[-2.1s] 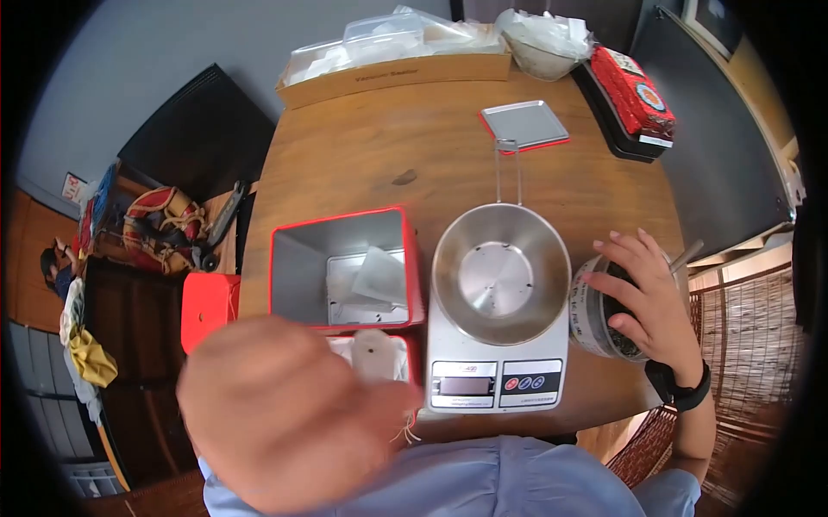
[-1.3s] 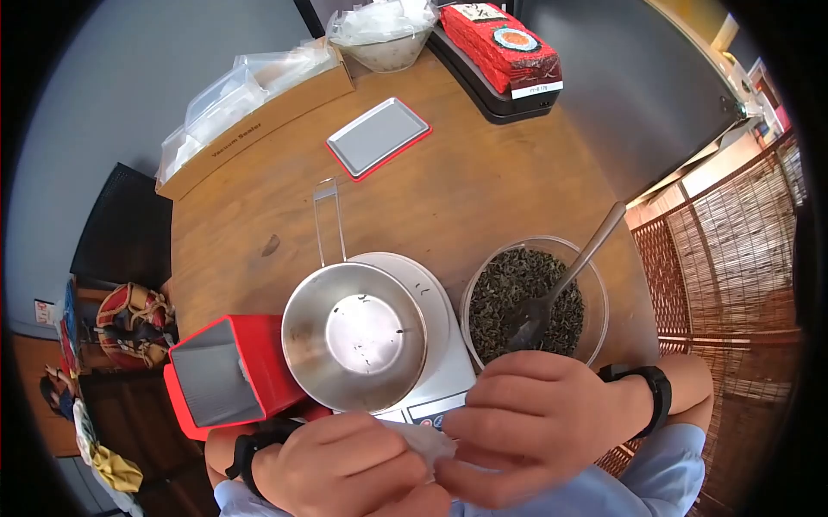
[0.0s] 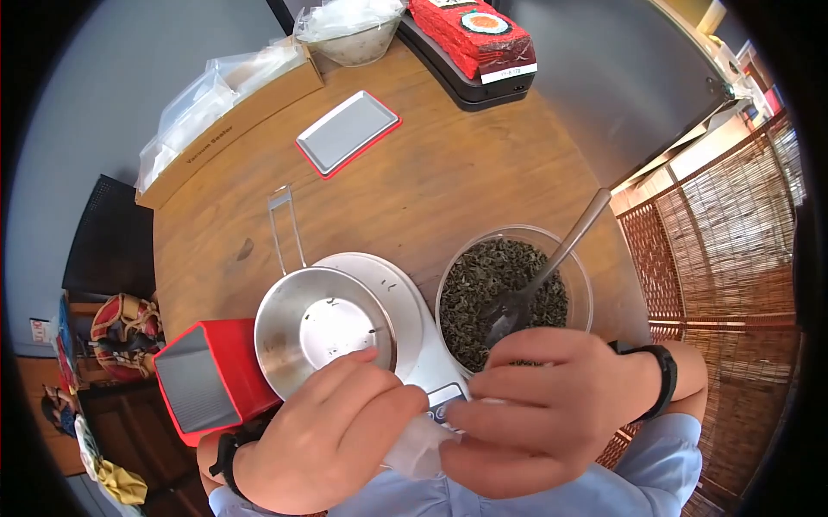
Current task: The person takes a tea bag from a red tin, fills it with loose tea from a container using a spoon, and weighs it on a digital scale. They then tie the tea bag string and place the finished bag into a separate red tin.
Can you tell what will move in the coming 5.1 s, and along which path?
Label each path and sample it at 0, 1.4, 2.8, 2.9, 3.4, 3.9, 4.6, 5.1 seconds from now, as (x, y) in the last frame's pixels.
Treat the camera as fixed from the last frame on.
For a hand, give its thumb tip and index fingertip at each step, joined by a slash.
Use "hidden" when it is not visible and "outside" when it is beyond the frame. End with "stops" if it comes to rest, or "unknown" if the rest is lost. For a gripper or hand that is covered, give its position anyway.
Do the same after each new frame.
metal spoon: (545, 273) (570, 284) (591, 263) (606, 252) (686, 245) (717, 230) (674, 232) (654, 215)
white drawstring tea bag: (419, 447) (395, 373) (454, 328) (476, 316) (516, 312) (505, 302) (499, 314) (481, 313)
left hand: (407, 440)/(410, 402) (372, 406)/(387, 336) (468, 368)/(458, 245) (496, 357)/(478, 228) (539, 354)/(542, 234) (535, 359)/(538, 247) (533, 361)/(535, 256) (513, 364)/(513, 250)
right hand: (477, 436)/(475, 442) (590, 284)/(607, 264) (686, 266)/(731, 217) (701, 256)/(753, 213) unknown

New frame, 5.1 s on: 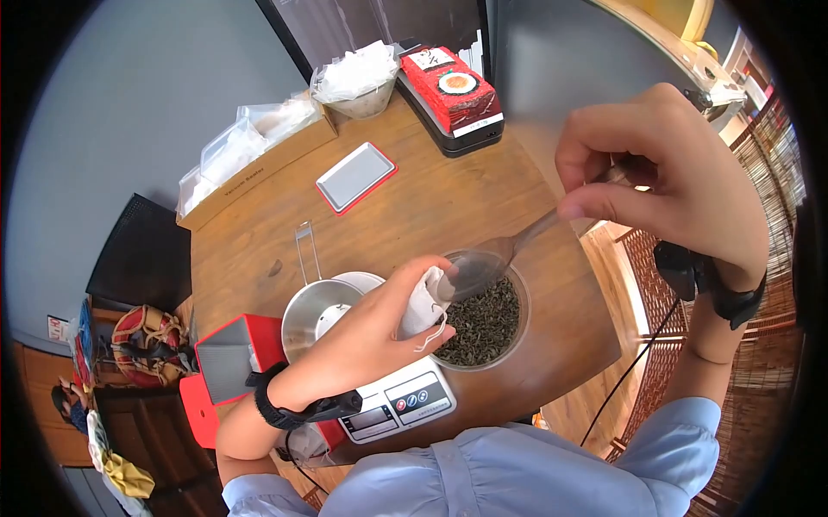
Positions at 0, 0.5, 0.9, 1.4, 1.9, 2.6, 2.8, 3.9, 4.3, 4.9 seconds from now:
metal spoon: (530, 233) (527, 244) (539, 221) (470, 303) (490, 266) stops
white drawstring tea bag: (424, 302) (431, 313) (421, 308) (355, 363) (335, 424) (328, 405) (336, 345) (328, 336) (224, 351) (238, 370)
left hand: (448, 338)/(446, 263) (442, 340)/(448, 257) (429, 342)/(438, 266) (344, 398)/(363, 300) (343, 469)/(293, 366) (237, 434)/(240, 431) (252, 416)/(253, 406) (289, 394)/(298, 375) (207, 416)/(210, 396) (256, 446)/(256, 429)
right hand: (557, 210)/(589, 188) (556, 229)/(591, 206) (580, 207)/(605, 186) (466, 302)/(447, 267) (347, 445)/(341, 429) (332, 391)/(306, 379) (339, 343)/(327, 333) (442, 351)/(406, 306) (443, 346)/(413, 304) (439, 337)/(416, 297)

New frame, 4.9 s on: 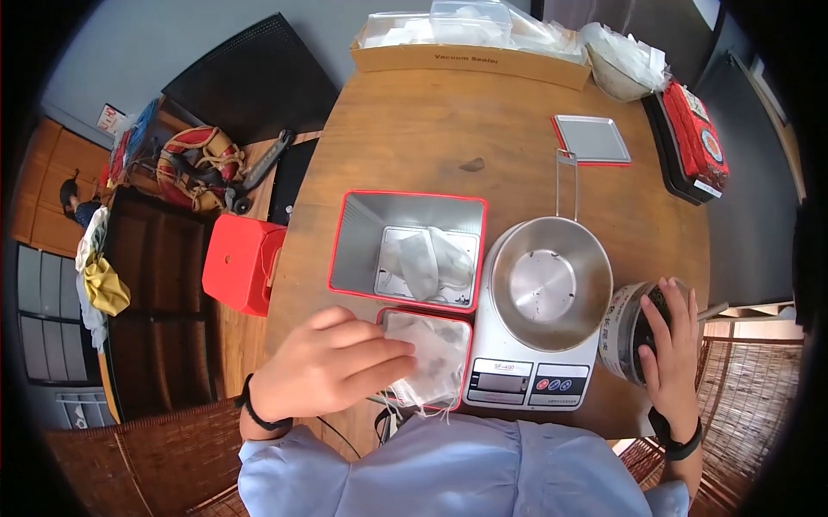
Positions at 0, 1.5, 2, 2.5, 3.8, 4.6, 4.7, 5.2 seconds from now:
metal spoon: (705, 314) (705, 314) (705, 314) (705, 314) (684, 336) (694, 317) (685, 312) (695, 305)
white drawstring tea bag: hidden (621, 384) (625, 384) (615, 399) (602, 340) (600, 328) (602, 323) (611, 305)
left hand: (381, 377)/(403, 357) (601, 402)/(630, 405) (612, 413)/(617, 389) (594, 394)/(626, 356) (574, 345)/(620, 305) (589, 346)/(617, 295) (593, 345)/(618, 290) (601, 324)/(627, 263)
right hand: (644, 346)/(647, 301) (631, 412)/(642, 397) (638, 407)/(653, 403) (639, 408)/(646, 402) (705, 338)/(711, 332) (729, 321)/(735, 311) (725, 327)/(736, 309) (739, 351)/(766, 316)

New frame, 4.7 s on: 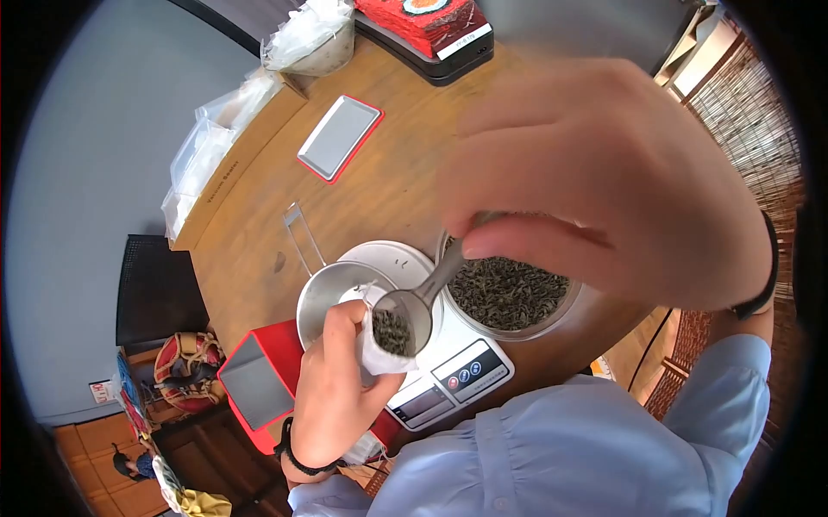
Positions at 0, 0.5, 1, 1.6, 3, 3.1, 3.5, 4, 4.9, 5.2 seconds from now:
metal spoon: (446, 268) (306, 348) (510, 231) (511, 202) stops
white drawstring tea bag: (384, 344) (378, 324) (399, 318) (415, 357) (353, 348) (333, 354) (345, 337) (359, 322) (277, 391) (277, 391)
left hand: (405, 360)/(368, 308) (382, 347)/(336, 293) (385, 358)/(338, 304) (411, 413)/(363, 333) (319, 406)/(311, 382) (304, 397)/(291, 368) (311, 394)/(317, 373) (332, 387)/(335, 379) (301, 463)/(305, 442) (326, 456)/(328, 446)
right hand: (504, 246)/(496, 204) (458, 347)/(359, 313) (532, 227)/(524, 185) (416, 380)/(415, 362) (458, 307)/(436, 273) (469, 310)/(436, 272) (484, 326)/(436, 262) (486, 324)/(434, 264) (471, 317)/(438, 253) (470, 314)/(438, 253)

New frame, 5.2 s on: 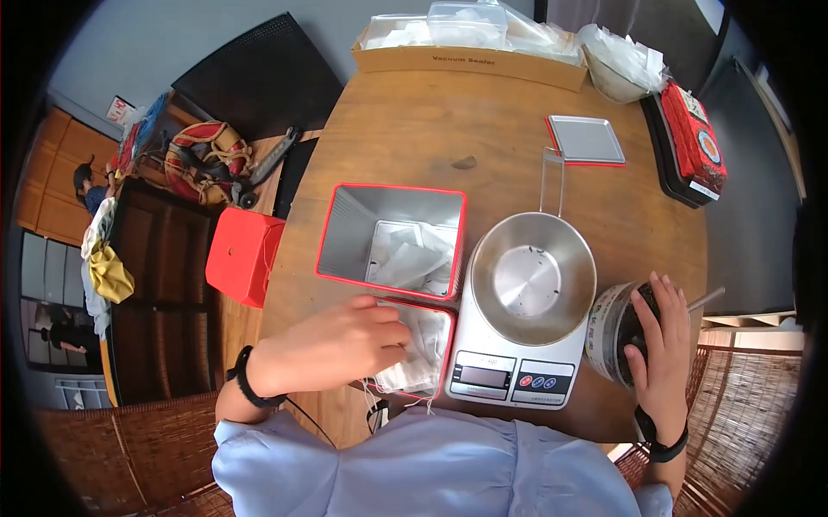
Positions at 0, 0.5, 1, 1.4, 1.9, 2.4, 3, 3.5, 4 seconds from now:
metal spoon: (696, 304) (696, 304) (696, 304) (696, 304) (696, 304) (696, 304) (696, 304) (675, 325) (690, 327)
white drawstring tea bag: (417, 344) (565, 352) (611, 374) (640, 373) (616, 405) (630, 389) (600, 390) (586, 343) (589, 320)
left hand: (378, 363)/(388, 355) (504, 339)/(535, 324) (570, 374)/(590, 365) (587, 408)/(621, 377) (579, 395)/(602, 388) (579, 424)/(619, 355) (569, 397)/(611, 362) (558, 348)/(603, 322) (564, 333)/(597, 300)
right hand: (626, 346)/(637, 293) (627, 350)/(640, 300) (634, 394)/(646, 378) (662, 389)/(668, 385) (646, 400)/(647, 402) (646, 392)/(640, 405) (637, 392)/(637, 402) (683, 337)/(692, 317) (701, 337)/(701, 327)

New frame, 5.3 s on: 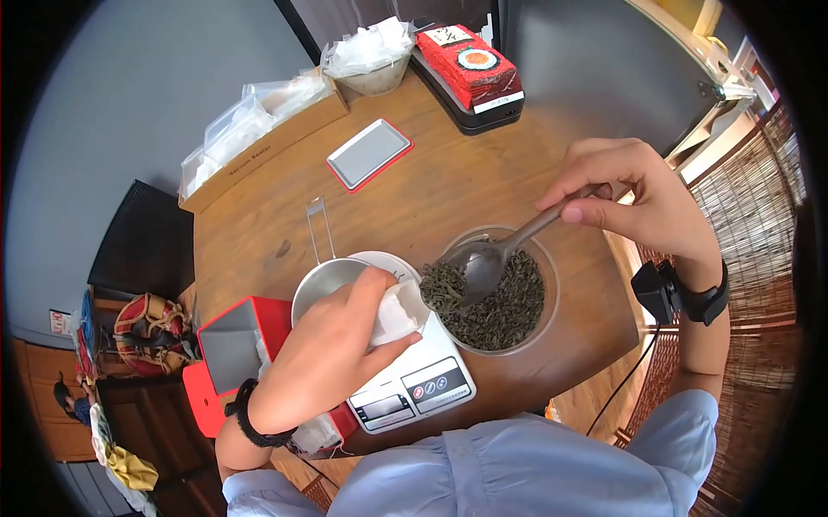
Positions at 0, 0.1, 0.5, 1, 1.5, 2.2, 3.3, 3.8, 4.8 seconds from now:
metal spoon: (524, 234) (526, 230) (522, 228) (482, 240) (509, 225) (509, 269) (468, 293) (468, 293) hidden
white drawstring tea bag: (400, 313) (406, 308) (430, 297) (432, 285) (417, 290) (331, 331) (308, 384) (315, 376) (338, 327)
left hand: (412, 338)/(393, 282) (422, 333)/(401, 278) (445, 316)/(425, 260) (459, 313)/(436, 248) (440, 314)/(422, 265) (350, 346)/(329, 302) (311, 394)/(297, 378) (293, 371)/(284, 370) (321, 369)/(340, 352)
right hand: (563, 219)/(547, 205) (565, 218)/(547, 204) (560, 218)/(547, 196) (553, 223)/(567, 204) (579, 207)/(571, 175) (546, 258)/(534, 244) (329, 377)/(285, 364) (327, 371)/(308, 350) (430, 317)/(414, 285)

